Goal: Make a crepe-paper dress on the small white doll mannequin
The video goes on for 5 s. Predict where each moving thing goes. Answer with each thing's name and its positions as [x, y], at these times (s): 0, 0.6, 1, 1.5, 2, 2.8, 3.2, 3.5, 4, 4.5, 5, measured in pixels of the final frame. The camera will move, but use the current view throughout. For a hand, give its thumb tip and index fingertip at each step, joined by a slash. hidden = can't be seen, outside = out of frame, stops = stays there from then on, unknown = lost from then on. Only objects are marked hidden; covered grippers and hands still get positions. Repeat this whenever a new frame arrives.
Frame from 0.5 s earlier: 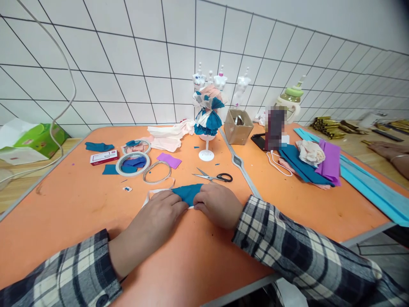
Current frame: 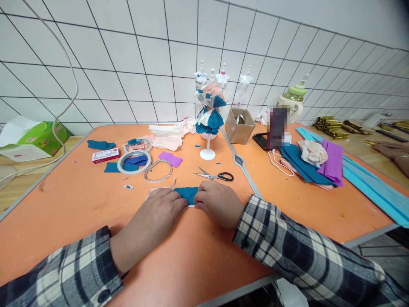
teal and cream crepe paper piece: [188, 196] [189, 200] [191, 202] [192, 203] [190, 204] [193, 199] [187, 187] [191, 192] [188, 189] stops
left hand: [186, 206]/[187, 210] [183, 207]/[185, 209] [182, 206]/[185, 206] [180, 204]/[188, 209] [183, 206]/[186, 207] [183, 199]/[189, 203] [182, 191]/[185, 196] [185, 196]/[188, 203] stops
right hand: [196, 204]/[199, 206] [196, 203]/[200, 206] [196, 203]/[200, 204] [196, 204]/[199, 204] [197, 201]/[201, 206] [212, 173]/[209, 168] [224, 173]/[220, 174] [222, 173]/[222, 176] [226, 159]/[221, 162] [218, 174]/[219, 177] [225, 169]/[220, 171]

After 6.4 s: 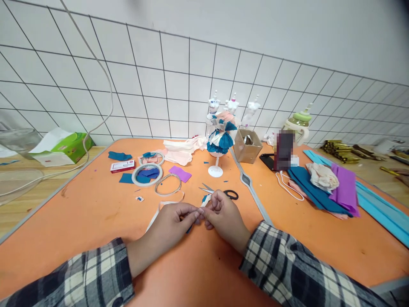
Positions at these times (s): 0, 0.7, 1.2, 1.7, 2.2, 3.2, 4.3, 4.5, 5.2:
teal and cream crepe paper piece: [201, 207] [199, 202] [205, 206] [199, 214] [198, 216] [205, 254] [194, 230] [191, 222] [190, 223]
left hand: [199, 212]/[201, 223] [196, 206]/[199, 214] [197, 215]/[203, 220] [197, 217]/[203, 223] [197, 217]/[200, 225] [192, 251]/[204, 259] [196, 232]/[195, 240] [197, 225]/[199, 232] [197, 215]/[198, 222]
right hand: [199, 209]/[212, 207] [198, 209]/[214, 211] [201, 211]/[217, 213] [199, 214]/[214, 215] [202, 212]/[212, 218] [201, 245]/[202, 251] [205, 226]/[209, 230] [207, 220]/[209, 225] [210, 220]/[200, 221]

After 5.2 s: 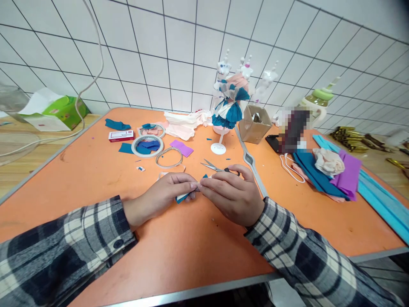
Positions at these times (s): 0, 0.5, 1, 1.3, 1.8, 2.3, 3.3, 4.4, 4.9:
teal and cream crepe paper piece: [190, 193] [196, 182] [197, 192] [198, 189] [201, 187] [205, 189] [198, 178] [199, 205] [194, 201]
left hand: [197, 186]/[197, 193] [195, 182]/[194, 186] [201, 186]/[200, 192] [201, 188]/[200, 197] [196, 198]/[199, 200] [197, 195]/[202, 192] [200, 180]/[201, 184] [201, 211]/[198, 215] [198, 192]/[205, 201]
right hand: [210, 191]/[201, 191] [216, 183]/[208, 188] [213, 189]/[208, 196] [210, 190]/[206, 196] [204, 190]/[204, 193] [206, 190]/[207, 190] [201, 186]/[202, 180] [203, 216]/[200, 204] [203, 202]/[202, 197]

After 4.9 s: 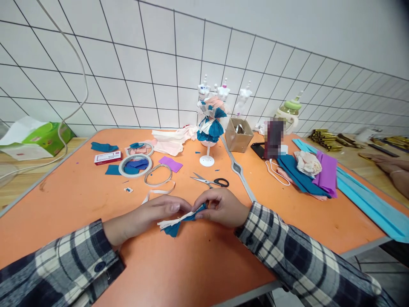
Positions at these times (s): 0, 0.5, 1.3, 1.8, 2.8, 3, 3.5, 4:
teal and cream crepe paper piece: [183, 219] [187, 207] [188, 216] [191, 210] [177, 187] [167, 193] [169, 187] [171, 186]
black-handled scissors: [210, 182] [210, 182] [210, 182] [210, 182] [209, 194] [212, 192] [205, 189] [193, 211]
left hand: [186, 210]/[195, 218] [190, 206]/[186, 218] [192, 209]/[198, 219] [192, 208]/[191, 218] [177, 186]/[175, 198] [173, 183]/[171, 199] [173, 182]/[172, 192] [173, 183]/[173, 195]
right hand: [192, 220]/[192, 213] [189, 218]/[187, 193] [190, 215]/[191, 216] [190, 213]/[191, 206] [216, 200]/[213, 191] [222, 197]/[217, 197] [209, 198]/[201, 189] [191, 247]/[194, 217]

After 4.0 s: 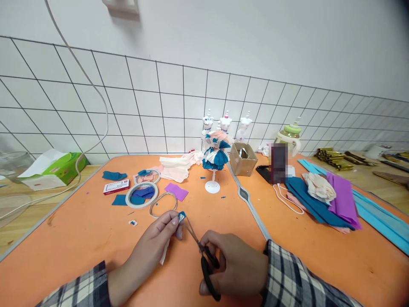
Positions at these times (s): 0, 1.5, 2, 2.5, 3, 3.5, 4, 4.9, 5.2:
teal and cream crepe paper piece: [179, 220] [188, 232] [187, 235] [198, 238] [201, 231] [202, 250] [203, 252] [200, 251] [190, 227]
black-handled scissors: [202, 249] [204, 250] [218, 222] [215, 220] [222, 221] stops
left hand: [181, 217]/[180, 230] [190, 232]/[188, 245] [184, 223]/[190, 221] [185, 224]/[193, 225] [186, 226]/[192, 226] [203, 259]/[202, 261] [202, 264]/[200, 278] [196, 253]/[203, 255] [193, 233]/[191, 244]
right hand: [201, 300]/[203, 257] [198, 277]/[204, 260] [216, 234]/[219, 222] [208, 239]/[205, 218] [205, 240]/[201, 232] [203, 254]/[197, 247] [198, 269]/[195, 252] [202, 248]/[202, 247] [224, 230]/[220, 222]

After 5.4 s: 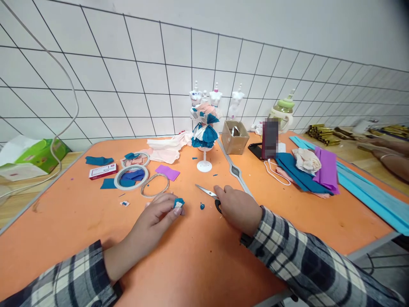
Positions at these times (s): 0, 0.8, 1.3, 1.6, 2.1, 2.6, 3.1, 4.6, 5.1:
teal and cream crepe paper piece: [179, 204] [173, 204] [173, 205] [172, 204] [172, 203] [170, 203] [171, 204] [170, 220] [172, 221]
black-handled scissors: [214, 196] [196, 220] [196, 219] [195, 220] [196, 224] [195, 223] [194, 222] [198, 231] [199, 232]
left hand: [182, 207]/[179, 220] [178, 208]/[176, 219] [178, 209]/[177, 219] [177, 208]/[174, 221] [173, 207]/[173, 219] [172, 207]/[170, 219] [173, 209]/[171, 221] [174, 228]/[164, 241] [174, 229]/[161, 242]
right hand: [224, 202]/[218, 194] [194, 252]/[193, 225] [195, 247]/[194, 228] [194, 248]/[194, 229] [193, 253]/[193, 232] [192, 252]/[192, 231] [192, 249]/[193, 230] [198, 265]/[195, 239] [200, 266]/[197, 241]

